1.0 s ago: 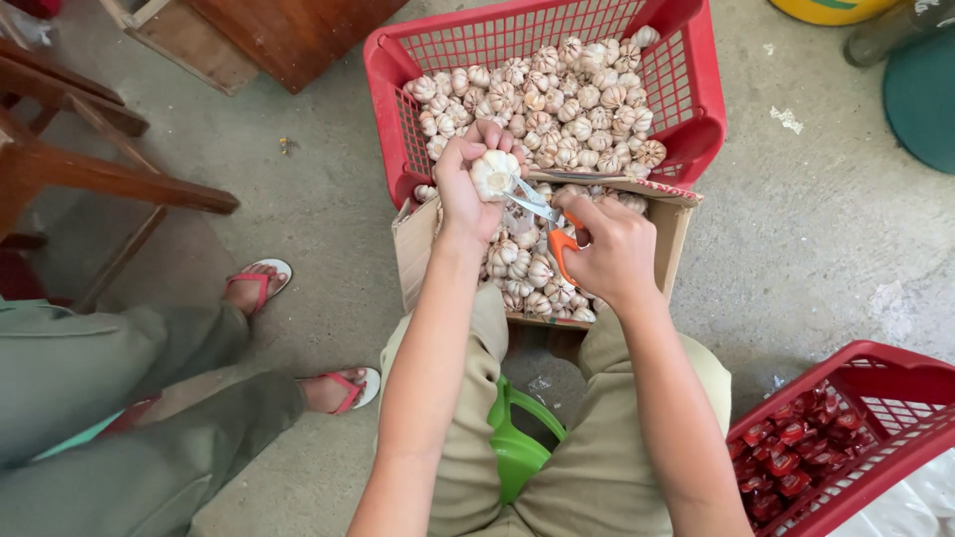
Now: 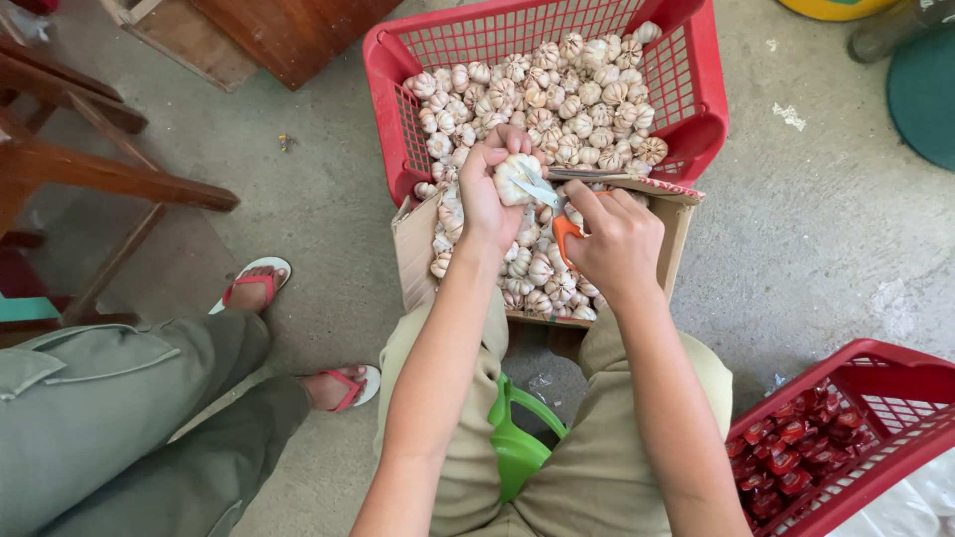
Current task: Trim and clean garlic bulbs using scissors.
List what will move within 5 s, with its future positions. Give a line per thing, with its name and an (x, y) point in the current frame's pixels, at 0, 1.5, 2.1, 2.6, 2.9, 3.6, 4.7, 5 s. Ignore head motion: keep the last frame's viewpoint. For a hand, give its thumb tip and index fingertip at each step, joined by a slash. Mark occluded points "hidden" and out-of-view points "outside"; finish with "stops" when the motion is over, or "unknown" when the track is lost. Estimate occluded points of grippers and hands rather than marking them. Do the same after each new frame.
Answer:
white garlic bulb: (516, 179) (509, 163) (508, 169) (500, 172) (498, 173) (501, 173) (516, 166) (525, 155)
orange-handled scissors: (560, 215) (545, 211) (552, 205) (552, 208) (551, 209) (548, 211) (561, 201) (570, 195)
left hand: (502, 151)/(511, 153) (490, 131)/(493, 122) (495, 136)/(497, 126) (485, 141)/(488, 132) (482, 144)/(486, 135) (483, 144)/(490, 136) (499, 128)/(517, 138) (507, 129)/(526, 123)
right hand: (572, 214)/(571, 190) (560, 213)/(559, 196) (554, 214)/(566, 193) (568, 216)/(566, 191) (562, 214)/(565, 191) (554, 218)/(560, 196) (560, 202)/(575, 189) (546, 201)/(579, 180)

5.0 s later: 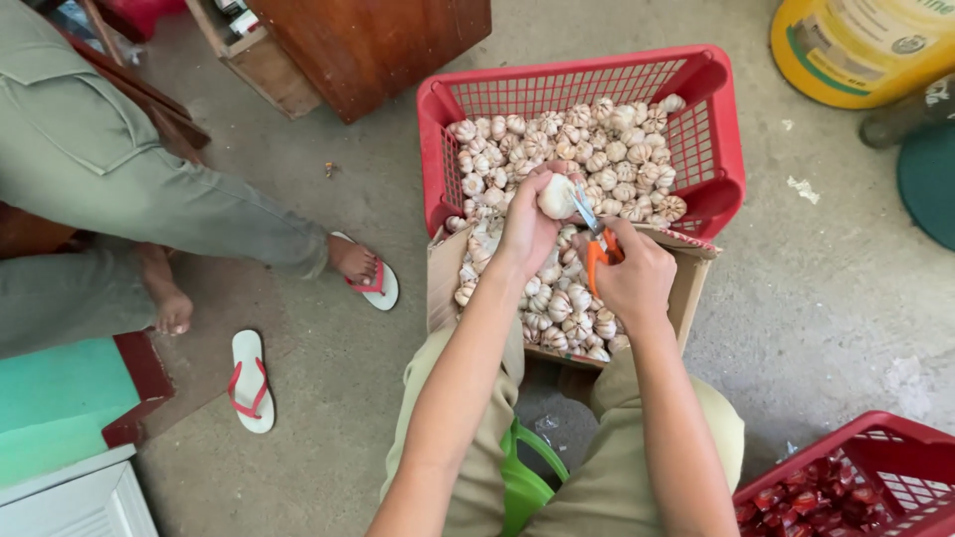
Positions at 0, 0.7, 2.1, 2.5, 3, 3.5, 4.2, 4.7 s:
orange-handled scissors: (597, 236) (607, 229) (579, 243) stops
left hand: (543, 173)/(560, 169) (559, 183)/(562, 174) (544, 180)/(548, 169) (545, 181)/(550, 168) (537, 191)/(537, 167) (536, 194)/(532, 165) (536, 173)/(542, 164) (542, 182)/(547, 168)
right hand: (574, 239)/(605, 223) (587, 230)/(616, 224) (564, 250)/(586, 235) (563, 250)/(588, 239) (561, 256)/(584, 242) (558, 255)/(580, 246) (560, 252)/(583, 231) (562, 254)/(581, 232)

